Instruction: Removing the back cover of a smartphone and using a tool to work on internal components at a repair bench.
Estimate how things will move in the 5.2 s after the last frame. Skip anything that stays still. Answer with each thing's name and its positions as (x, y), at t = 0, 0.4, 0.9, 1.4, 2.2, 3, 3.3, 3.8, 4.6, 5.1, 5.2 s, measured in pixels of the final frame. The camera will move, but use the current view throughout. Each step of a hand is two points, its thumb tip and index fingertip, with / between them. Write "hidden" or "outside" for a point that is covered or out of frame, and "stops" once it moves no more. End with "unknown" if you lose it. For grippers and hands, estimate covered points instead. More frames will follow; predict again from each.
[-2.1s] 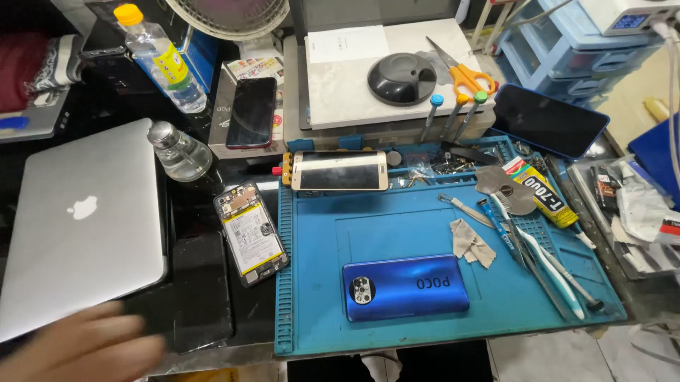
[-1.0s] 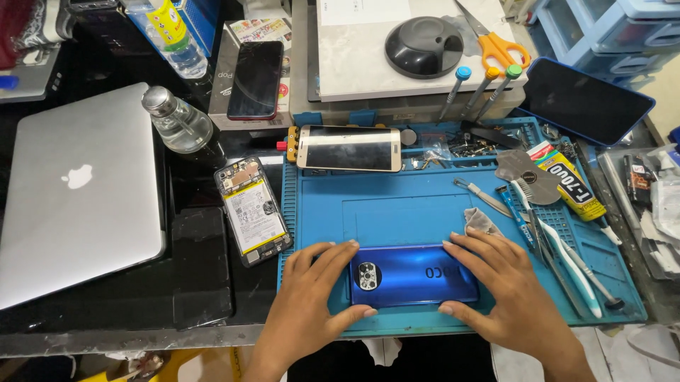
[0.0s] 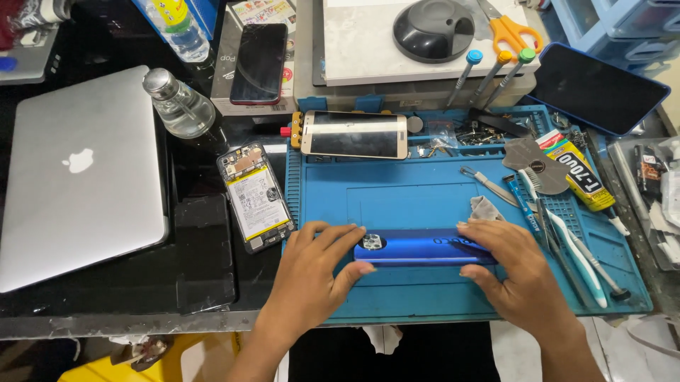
blue POCO smartphone: (423, 248) (418, 217) (421, 215) (424, 216) (425, 217) (422, 220) (425, 228) (427, 221) (429, 228) stops
blue phone back cover: (423, 246) hidden hidden hidden hidden hidden (425, 226) (427, 221) (429, 228) stops
left hand: (370, 267)/(364, 231) (374, 198)/(340, 227) (380, 213)/(379, 202) (394, 221)/(388, 202) (395, 220)/(388, 205) (395, 226)/(389, 211) (379, 228)/(386, 224) (396, 222)/(385, 237) (377, 237)/(395, 201) (388, 252)/(406, 184) (393, 255)/(404, 184)
right hand: (466, 272)/(462, 230) (467, 221)/(457, 199) (463, 226)/(463, 186) (461, 231)/(462, 190) (460, 232)/(462, 193) (459, 238)/(462, 206) (460, 244)/(464, 226) (449, 266)/(465, 192) (443, 272)/(451, 194) (441, 272)/(446, 197) (441, 272)/(445, 198)

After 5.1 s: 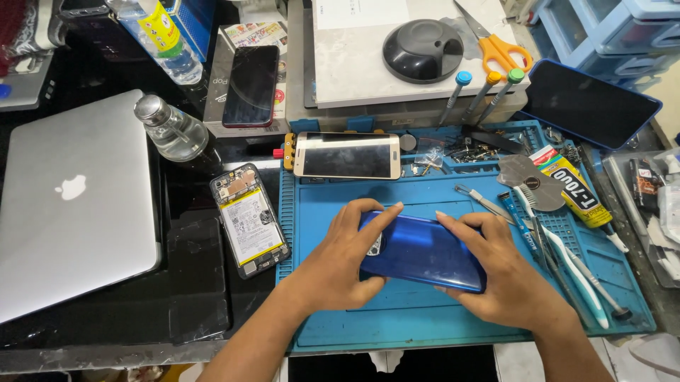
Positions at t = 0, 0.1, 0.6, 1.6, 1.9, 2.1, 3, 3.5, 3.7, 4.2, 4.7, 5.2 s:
blue POCO smartphone: (422, 251) (422, 251) (420, 252) (442, 244) (422, 263) (415, 268) (404, 281) (405, 274) (404, 273) (400, 277) (397, 274) (395, 269)
blue phone back cover: (422, 251) (422, 251) (420, 252) (442, 246) (422, 266) (415, 271) (404, 283) (405, 276) (404, 275) (400, 279) (397, 276) (395, 272)
left hand: (384, 275)/(399, 207) (389, 278)/(397, 206) (396, 286)/(396, 211) (403, 264)/(375, 196) (390, 261)/(348, 215) (386, 253)/(359, 241) (380, 278)/(351, 272) (366, 264)/(348, 253) (366, 272)/(347, 259) (358, 278)/(342, 264) (357, 274)/(341, 260) (355, 267)/(343, 251)
right hand: (439, 293)/(441, 217) (439, 293)/(440, 218) (434, 302)/(436, 219) (482, 262)/(485, 240) (466, 282)/(470, 260) (459, 283)/(456, 259) (442, 285)/(442, 271) (446, 279)/(433, 253) (452, 278)/(436, 260) (436, 277)/(427, 269) (428, 273)/(423, 263) (423, 271)/(422, 264)

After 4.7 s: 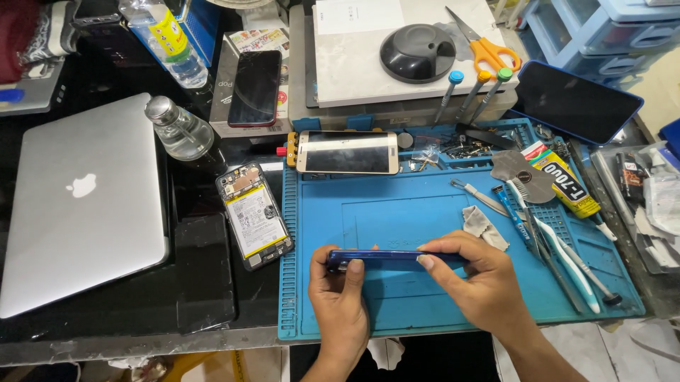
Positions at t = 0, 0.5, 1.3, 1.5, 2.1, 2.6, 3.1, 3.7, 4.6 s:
blue POCO smartphone: (395, 261) (394, 256) (397, 252) (398, 254) (399, 254) (400, 254) (401, 255) (403, 256) (401, 248)
blue phone back cover: (395, 263) (394, 258) (397, 254) (398, 255) (399, 255) (400, 255) (401, 256) (403, 257) (401, 249)
left hand: (357, 261)/(342, 250) (356, 256)/(344, 242) (358, 251)/(350, 238) (360, 250)/(351, 237) (361, 250)/(352, 235) (362, 250)/(353, 234) (363, 252)/(357, 236) (366, 253)/(361, 237) (352, 246)/(348, 234)
right hand: (425, 259)/(420, 250) (420, 256)/(419, 248) (434, 245)/(425, 232) (429, 244)/(425, 229) (427, 239)/(418, 228) (417, 227)/(423, 226) (417, 223)/(421, 219) (420, 216)/(423, 210) (493, 214)/(467, 210)

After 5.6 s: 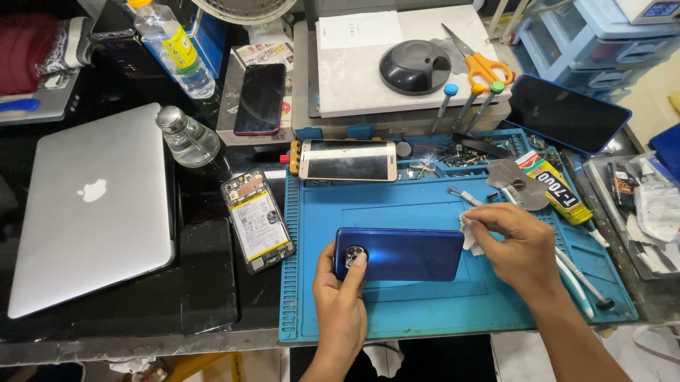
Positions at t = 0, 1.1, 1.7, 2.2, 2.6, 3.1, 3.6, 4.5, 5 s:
blue POCO smartphone: (398, 255) (399, 259) (400, 259) (402, 255) (399, 249) (397, 248) (396, 248) (401, 251) (397, 241)
left hand: (360, 256)/(346, 237) (367, 260)/(355, 245) (369, 262)/(356, 248) (376, 263)/(338, 230) (373, 279)/(341, 222) (367, 279)/(338, 225) (373, 287)/(339, 224) stops
right hand: (466, 224)/(465, 215) (437, 256)/(441, 241) (434, 261)/(442, 244) (419, 279)/(445, 248) (414, 274)/(431, 237) (413, 273)/(428, 232) (420, 287)/(411, 231) (431, 282)/(417, 216) (451, 270)/(444, 245)

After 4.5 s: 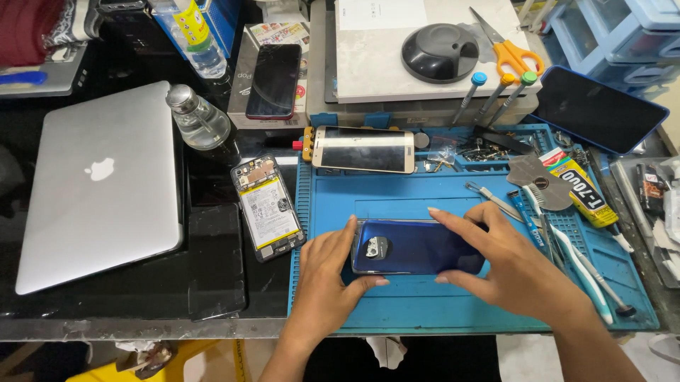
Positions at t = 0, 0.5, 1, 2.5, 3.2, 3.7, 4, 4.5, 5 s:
blue phone back cover: (419, 247) (417, 258) (425, 302) (448, 323) (458, 328) (470, 335) (505, 338) (512, 192) (497, 185)
left hand: (386, 280)/(353, 216) (385, 281)/(354, 218) (375, 277)/(361, 224) (396, 285)/(371, 232) (393, 284)/(370, 230) (391, 283)/(368, 230) (390, 285)/(367, 228) (384, 289)/(367, 224) (377, 285)/(365, 223)
right hand: (444, 281)/(434, 212) (467, 269)/(461, 243) (484, 315)/(471, 306) (492, 338)/(477, 327) (500, 339)/(489, 335) (515, 344)/(503, 337) (550, 342)/(543, 335) (541, 228)/(549, 211) (528, 215)/(531, 190)

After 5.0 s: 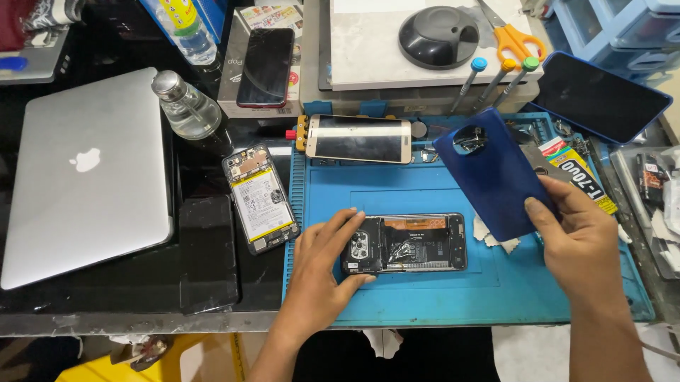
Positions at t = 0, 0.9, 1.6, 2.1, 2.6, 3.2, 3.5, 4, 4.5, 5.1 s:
blue POCO smartphone: (405, 244) (402, 244) (402, 245) (402, 246) (403, 246) (414, 259) stops
blue phone back cover: (495, 175) (452, 179) (467, 180) (460, 196) (452, 204) (432, 199) stops
blue-handled repair tool: (529, 211) (529, 211) (529, 211) (529, 211) (529, 211) (529, 211) (529, 211) (529, 211) (515, 200) (573, 183)
left hand: (373, 277)/(361, 214) (367, 276)/(330, 201) (369, 278)/(357, 213) (368, 278)/(354, 213) (371, 281)/(356, 216) (378, 294)/(370, 224) (376, 294)/(371, 226) stops
right hand: (527, 205)/(530, 180) (493, 175)/(485, 164) (506, 184)/(497, 159) (494, 188)/(484, 173) (483, 192)/(474, 180) (459, 189)/(451, 168) (472, 195)/(473, 161) (579, 213)/(583, 198) (518, 220)/(524, 201) (569, 184)/(581, 180)

